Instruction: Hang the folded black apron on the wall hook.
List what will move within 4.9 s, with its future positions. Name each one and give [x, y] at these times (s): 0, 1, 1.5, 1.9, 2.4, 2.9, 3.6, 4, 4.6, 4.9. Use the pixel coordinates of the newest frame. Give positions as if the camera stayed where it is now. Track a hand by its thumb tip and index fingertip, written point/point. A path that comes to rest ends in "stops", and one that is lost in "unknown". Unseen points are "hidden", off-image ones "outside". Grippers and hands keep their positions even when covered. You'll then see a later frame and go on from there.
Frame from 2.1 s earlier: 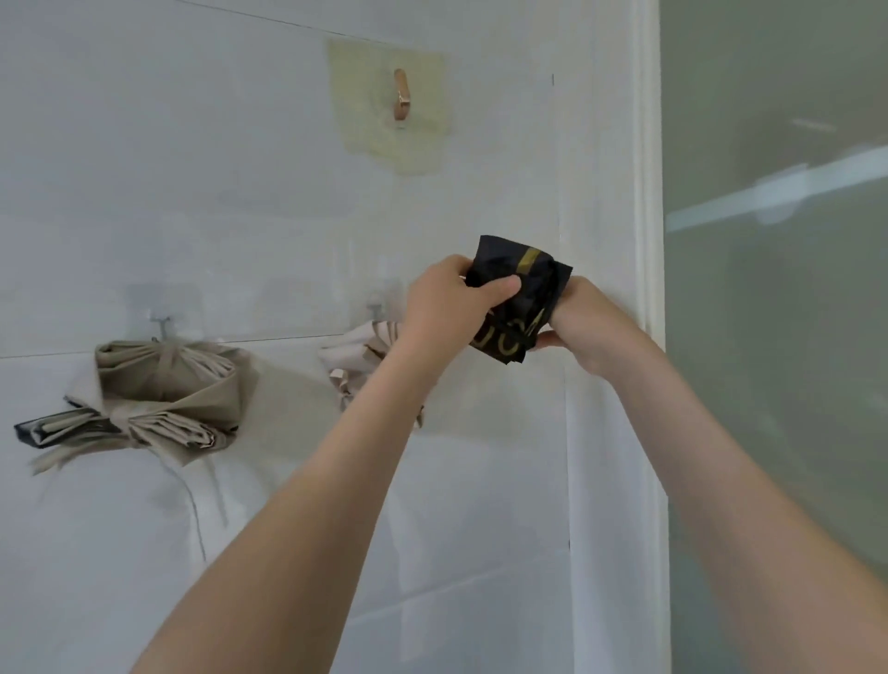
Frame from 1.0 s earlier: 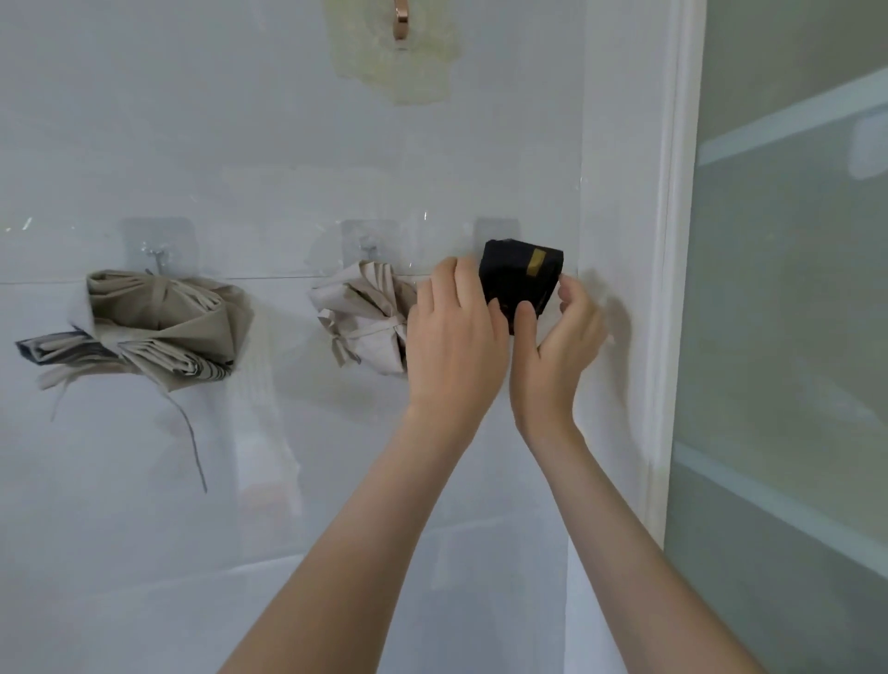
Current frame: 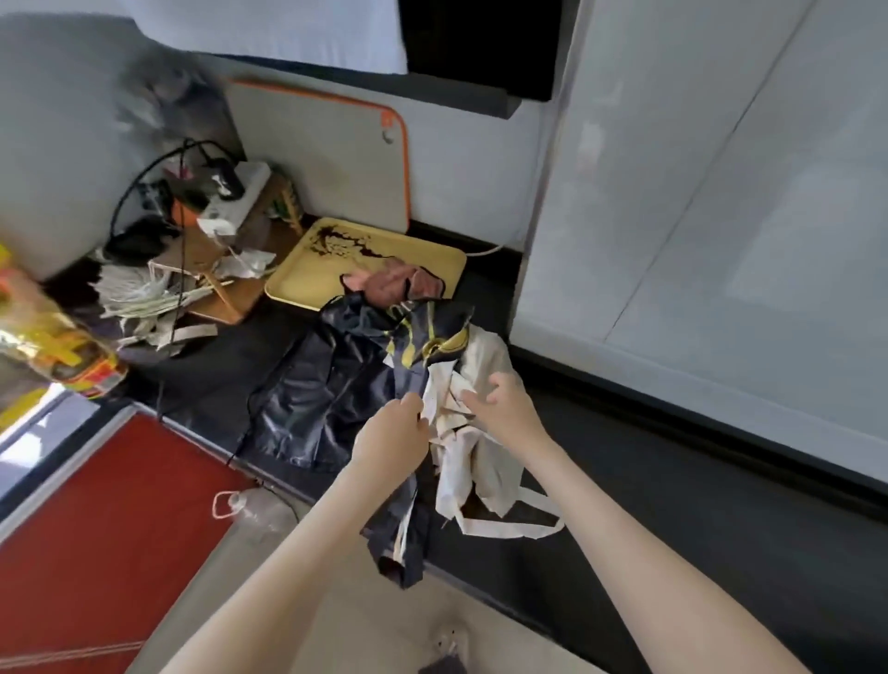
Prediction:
white apron with cutlery print: [472, 431] [714, 640] hidden hidden outside outside outside outside outside outside
left hand: [421, 409]/[416, 404] [691, 416]/[675, 422] outside outside outside/[635, 589] outside outside outside/[545, 642] [530, 483]/[541, 467] [532, 398]/[549, 396]
right hand: [460, 392]/[486, 379] [812, 400]/[786, 419] outside outside outside outside outside outside outside outside

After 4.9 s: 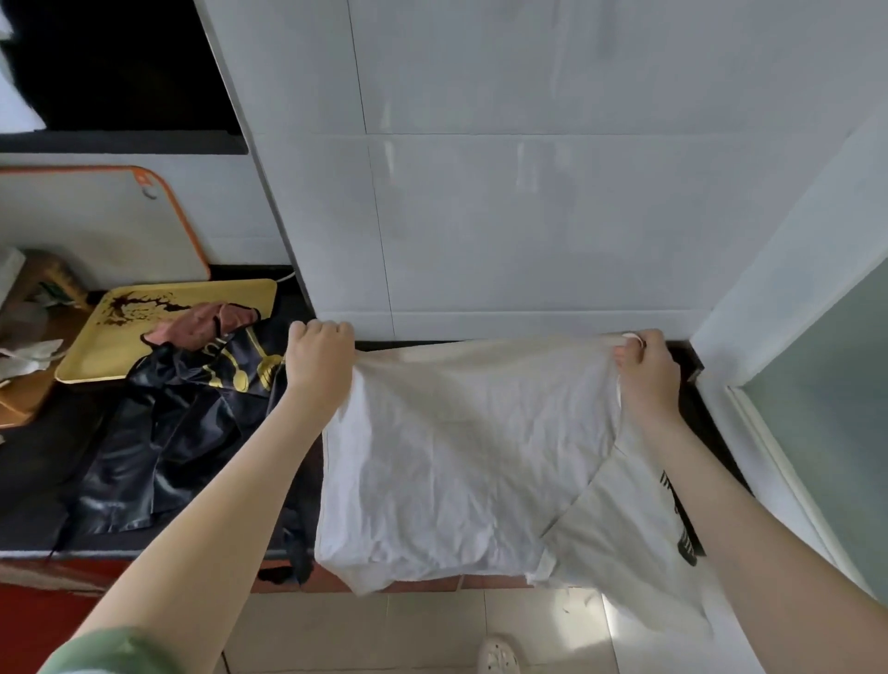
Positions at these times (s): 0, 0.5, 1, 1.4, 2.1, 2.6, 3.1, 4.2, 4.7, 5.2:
white apron with cutlery print: [493, 459] [465, 446] [463, 460] [458, 460] [457, 459] [441, 450] [439, 451] [473, 454] [477, 456] [490, 452]
left hand: [321, 356]/[334, 349] [350, 377]/[354, 346] [514, 426]/[501, 391] [500, 428]/[489, 391] [555, 447]/[546, 406] [517, 453]/[490, 410] [559, 442]/[545, 405] [588, 473]/[583, 431] [545, 433]/[560, 416] [466, 411]/[458, 386]
right hand: [633, 340]/[622, 344] [534, 400]/[547, 377] [531, 413]/[549, 371] [554, 454]/[562, 464] [589, 442]/[616, 467] [661, 460]/[658, 438] [640, 455]/[670, 419] [733, 515]/[733, 514] [579, 454]/[579, 430] [517, 411]/[507, 388]

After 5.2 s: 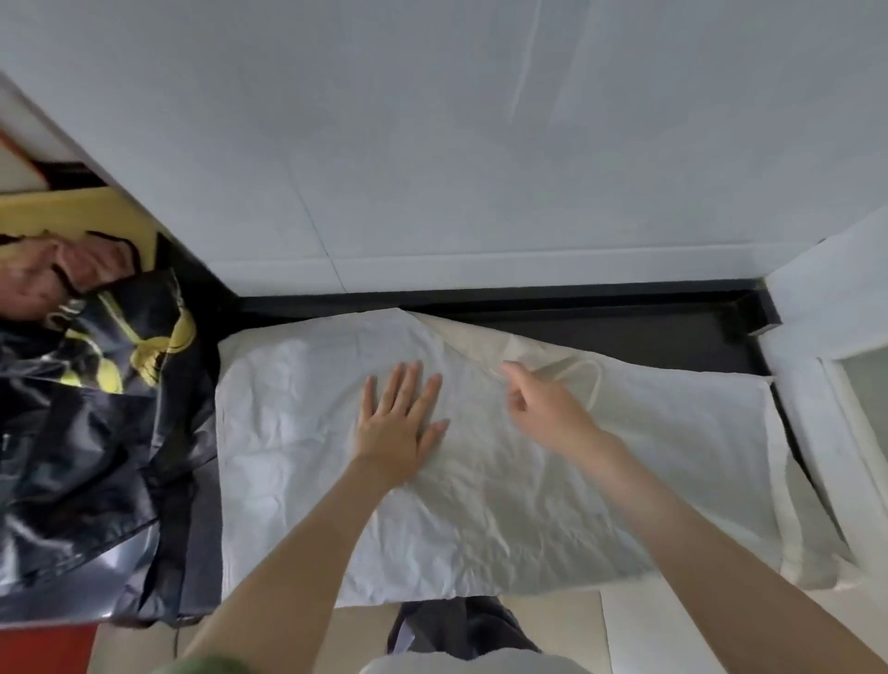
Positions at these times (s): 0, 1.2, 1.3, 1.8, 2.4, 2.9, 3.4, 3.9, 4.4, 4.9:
white apron with cutlery print: [479, 466] [474, 478] [478, 475] [488, 505] [510, 493] [513, 490] [487, 483] [503, 480] [512, 484] [509, 487]
left hand: [445, 415]/[434, 366] [332, 379]/[335, 333] [331, 379]/[337, 363] [335, 412]/[347, 406] [371, 410]/[338, 455] [317, 424]/[315, 448] [238, 409]/[252, 408] [412, 409]/[422, 375] [419, 428]/[432, 391] [413, 485]/[410, 389]
right hand: [515, 402]/[502, 366] [508, 372]/[506, 382] [515, 385]/[516, 399] [503, 432]/[492, 384] [553, 384]/[553, 383] [526, 415]/[527, 360] [517, 398]/[529, 365] [514, 427]/[522, 409] [559, 453]/[543, 447] [562, 422]/[565, 374]

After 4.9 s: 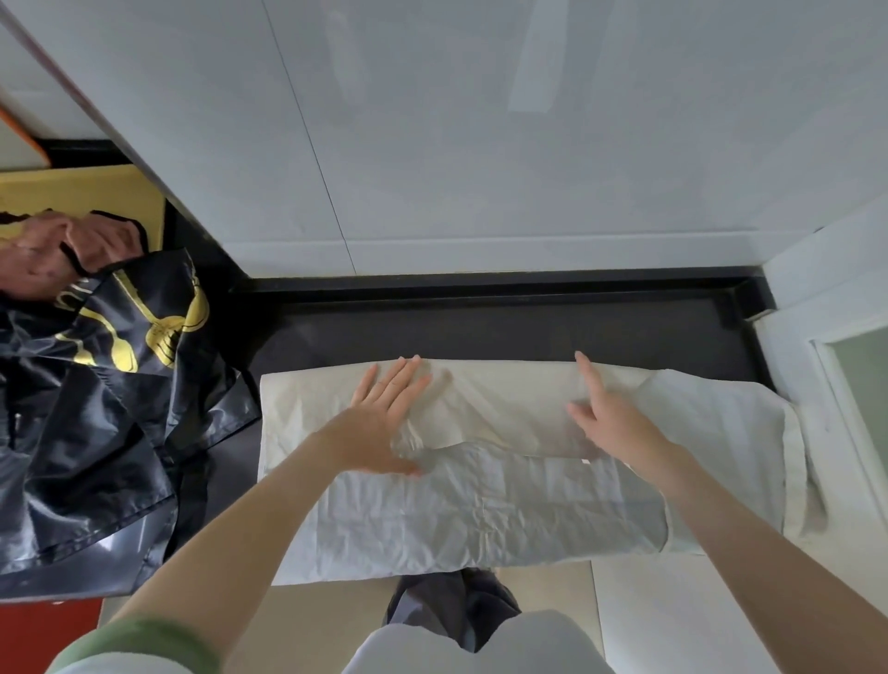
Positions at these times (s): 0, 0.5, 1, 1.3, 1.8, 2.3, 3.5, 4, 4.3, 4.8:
white apron with cutlery print: [520, 466] [512, 465] [518, 460] [514, 451] [511, 423] [517, 420] [509, 460] [511, 551] [521, 553] [519, 524]
left hand: [429, 461]/[427, 370] [348, 385]/[343, 404] [307, 398]/[266, 402] [325, 371]/[311, 357] [402, 363]/[380, 318] [359, 372]/[343, 347] [299, 598]/[299, 598] [276, 604]/[321, 603] [309, 644]/[317, 604] outside/[294, 602]
right hand: [573, 403]/[576, 357] [555, 374]/[552, 379] [562, 360]/[563, 365] [557, 349]/[558, 346] [510, 349]/[514, 303] [488, 378]/[490, 345] [520, 564]/[513, 520] outside/[408, 602] [423, 627]/[449, 622] [556, 587]/[541, 553]

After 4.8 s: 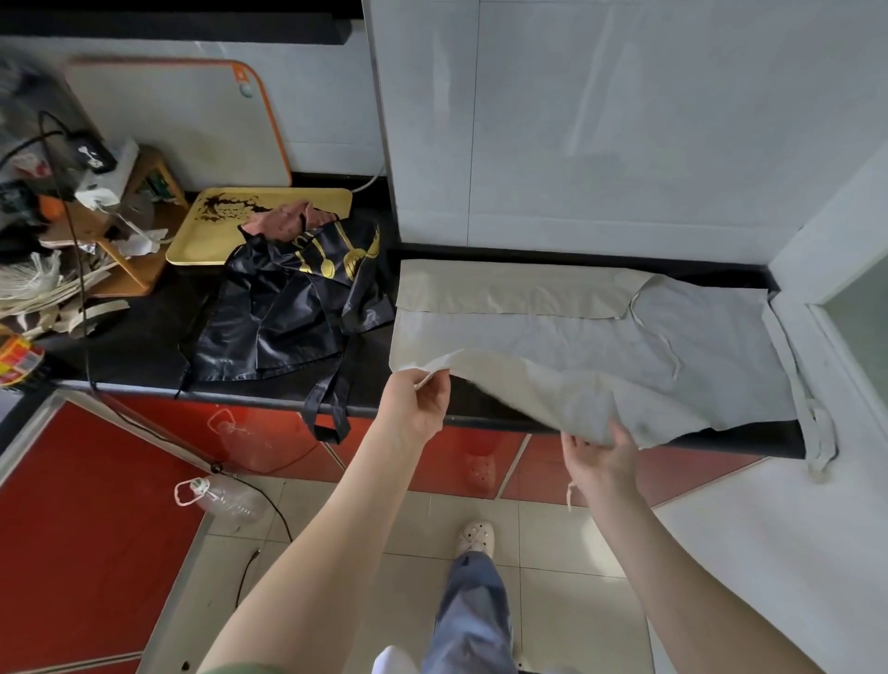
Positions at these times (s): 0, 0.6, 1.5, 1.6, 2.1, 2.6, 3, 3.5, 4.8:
white apron with cutlery print: [576, 350] [582, 337] [575, 324] [577, 326] [570, 331] [574, 337] [578, 346] [560, 353] [551, 366]
left hand: [438, 382]/[436, 358] [396, 363]/[404, 353] [408, 341]/[403, 348] [411, 332]/[414, 332] [377, 343]/[365, 346] [498, 377]/[498, 355] [519, 363]/[501, 344] [541, 379]/[553, 311] [536, 297]/[522, 263]
right hand: [601, 413]/[591, 401] [661, 365]/[656, 369] [568, 341]/[574, 340] [560, 351]/[566, 338] [541, 370]/[541, 359] [568, 369]/[560, 359] [631, 380]/[629, 342] [730, 308]/[743, 323] [753, 307]/[769, 301]

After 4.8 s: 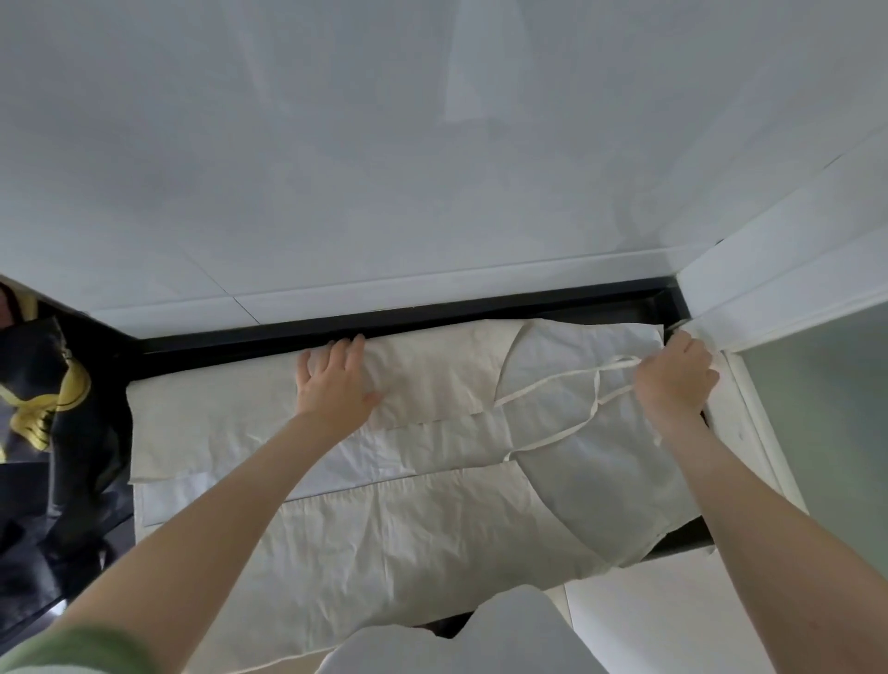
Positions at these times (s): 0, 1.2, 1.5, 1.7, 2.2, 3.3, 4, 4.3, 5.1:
white apron with cutlery print: [423, 466] [423, 492] [423, 479] [424, 484] [423, 488] [417, 428] [413, 483] [412, 474] [386, 487]
left hand: [383, 386]/[356, 330] [313, 383]/[302, 400] [311, 384]/[310, 385] [315, 378]/[312, 379] [320, 383]/[313, 384] [285, 355]/[279, 349] [331, 503]/[320, 484] [340, 445]/[349, 400] [363, 414]/[348, 428]
right hand: [660, 363]/[677, 349] [436, 357]/[440, 367] [426, 364]/[434, 350] [391, 473]/[404, 439] [408, 491]/[410, 483] [443, 337]/[453, 324] [447, 531]/[457, 538] [476, 442]/[480, 456] [562, 400]/[554, 408]

